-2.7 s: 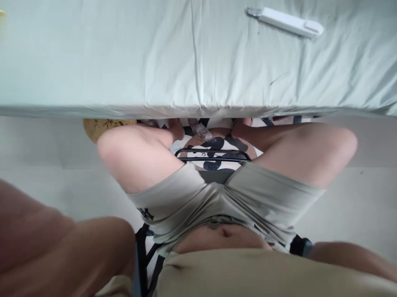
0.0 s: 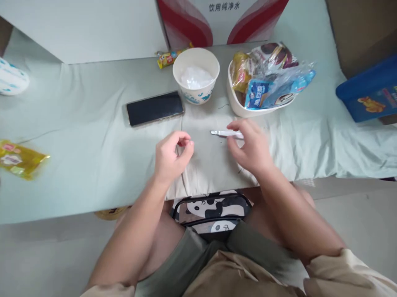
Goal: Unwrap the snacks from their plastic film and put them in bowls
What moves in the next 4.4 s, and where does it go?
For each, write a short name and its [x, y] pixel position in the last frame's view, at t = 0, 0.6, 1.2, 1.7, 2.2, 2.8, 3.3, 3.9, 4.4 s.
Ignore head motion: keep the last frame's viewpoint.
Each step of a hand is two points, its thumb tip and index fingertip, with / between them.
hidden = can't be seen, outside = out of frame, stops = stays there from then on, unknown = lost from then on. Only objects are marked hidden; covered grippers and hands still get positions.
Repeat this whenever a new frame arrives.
white utility knife: [231, 134] [222, 139] [227, 135] [234, 135] [221, 130] [229, 137] [218, 137] [207, 138] [232, 133]
yellow snack packet: [241, 71] [245, 72] outside [201, 142] [186, 140] [202, 138] [194, 129] [189, 125] [201, 144]
clear plastic film: [241, 69] [246, 70] outside [200, 140] [185, 138] [202, 136] [192, 127] [190, 124] [201, 140]
left hand: [191, 141]/[192, 142] [230, 99]/[243, 69] outside [184, 132]/[185, 129] [168, 129]/[177, 127] [216, 149]/[197, 120] [199, 137]/[182, 114] [196, 138]/[176, 111] [206, 148]/[182, 125]
right hand: [230, 137]/[224, 131] [227, 140]/[221, 139] [230, 137]/[222, 135] [217, 141]/[220, 132] [206, 139]/[211, 132] [216, 139]/[218, 138] [212, 144]/[215, 137] [206, 144]/[207, 140] [229, 137]/[226, 126]

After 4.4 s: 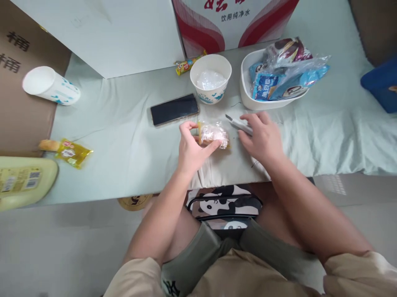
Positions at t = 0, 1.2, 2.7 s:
yellow snack packet: [213, 137] [217, 132] [210, 145]
clear plastic film: [213, 134] [215, 132] [200, 147]
left hand: [218, 140]/[196, 121] [192, 137]/[188, 126] [170, 120]/[173, 129]
right hand: [239, 131]/[237, 121] [239, 137]/[234, 127] [227, 166]/[223, 168]

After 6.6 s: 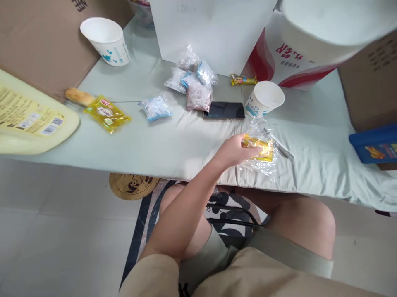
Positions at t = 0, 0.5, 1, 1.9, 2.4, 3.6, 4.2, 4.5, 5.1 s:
yellow snack packet: [259, 148] [253, 148] [264, 136] [289, 106] stops
clear plastic film: [261, 157] [264, 145] [258, 144] [262, 145] [247, 139] [238, 148] [239, 152] [240, 155] [260, 158]
white squarish bowl: [329, 130] [329, 130] [329, 130] [314, 126] [296, 103] stops
left hand: [263, 149]/[254, 145] [262, 142]/[254, 142] [258, 127]/[249, 136] [255, 132]/[248, 138] [239, 112]/[241, 135] [222, 121]/[220, 124] [230, 143]/[228, 134] [220, 153]/[221, 136] [229, 136]/[219, 136]

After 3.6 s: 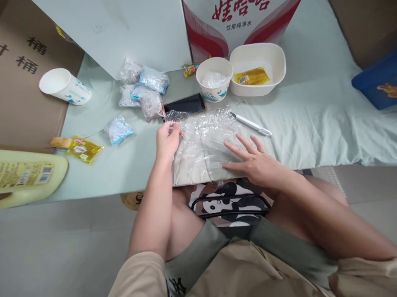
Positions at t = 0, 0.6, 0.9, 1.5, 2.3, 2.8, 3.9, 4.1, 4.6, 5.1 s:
clear plastic film: [205, 144] [205, 149] [210, 151] [215, 154] [210, 158] [216, 146] [217, 145] [223, 137] [219, 138] [220, 132]
left hand: [179, 123]/[178, 127] [191, 143]/[189, 135] [189, 154]/[187, 136] [174, 142]/[170, 143] [189, 125]/[188, 124] [216, 138]/[216, 138] [211, 144]/[207, 131] [214, 142]/[206, 123] [212, 134]/[206, 131] [206, 138]/[197, 120]
right hand: [243, 169]/[220, 166] [223, 154]/[216, 139] [236, 148]/[228, 139] [253, 132]/[254, 134] [223, 156]/[230, 156] [221, 139]/[227, 143] [228, 139]/[232, 118] [231, 135]/[236, 109] [231, 140]/[227, 133] [233, 135]/[239, 122]

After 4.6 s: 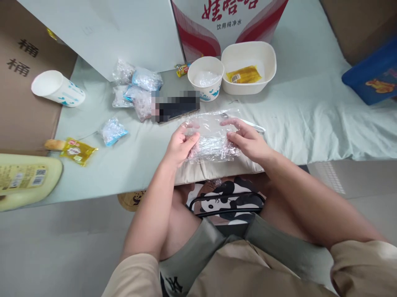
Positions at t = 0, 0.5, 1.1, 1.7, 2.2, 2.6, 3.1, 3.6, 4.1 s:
white utility knife: [249, 125] [249, 125] [249, 125] [249, 125] [249, 125] [246, 123] [242, 121] [238, 120] [226, 124]
clear plastic film: [212, 137] [214, 130] [215, 133] [211, 110] [207, 91] [205, 76] stops
brown snack packet: [144, 105] [144, 105] [144, 105] [144, 105] [144, 105] [142, 107] [209, 117] [201, 125] [204, 123]
clear plastic film: [144, 103] [144, 103] [144, 103] [144, 103] [144, 103] [142, 105] [210, 115] [202, 124] [205, 121]
left hand: [203, 133]/[198, 130] [198, 137]/[189, 119] [212, 136]/[214, 130] [201, 126]/[202, 129] [204, 134]/[204, 140] [208, 145]/[206, 149] [183, 125]/[189, 124] [201, 128]/[193, 112] [207, 128]/[193, 108]
right hand: [222, 138]/[219, 132] [224, 134]/[231, 120] [215, 138]/[222, 129] [208, 85]/[204, 86] [159, 70]/[159, 71] [152, 118]/[142, 107] [212, 133]/[207, 115] [242, 127]/[240, 119] [235, 129]/[227, 132]

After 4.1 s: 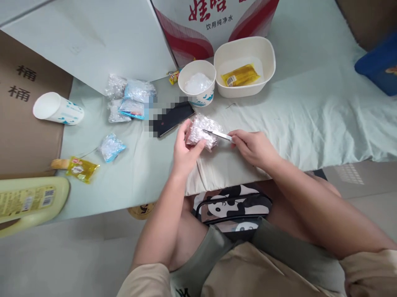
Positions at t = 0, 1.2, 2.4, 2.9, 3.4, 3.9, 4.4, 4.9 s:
white utility knife: [223, 136] [244, 137] stops
brown snack packet: [202, 134] [202, 147] [206, 144] [208, 158] [208, 158] [224, 154] [254, 52] [229, 58]
clear plastic film: [202, 131] [197, 143] [194, 149] [204, 169] [200, 172] [203, 173] [207, 161] [200, 158]
left hand: [204, 139]/[188, 119] [182, 131]/[183, 135] [179, 167]/[182, 170] [185, 164]/[182, 152] [180, 149]/[180, 152] [181, 142]/[181, 145] [183, 139]/[184, 144] [183, 140]/[184, 140]
right hand: [234, 138]/[226, 140] [224, 150]/[217, 143] [231, 151]/[222, 145] [231, 163]/[226, 162] [229, 160]/[223, 145] [221, 161]/[217, 145] [255, 53]/[251, 52] [216, 158]/[204, 146]

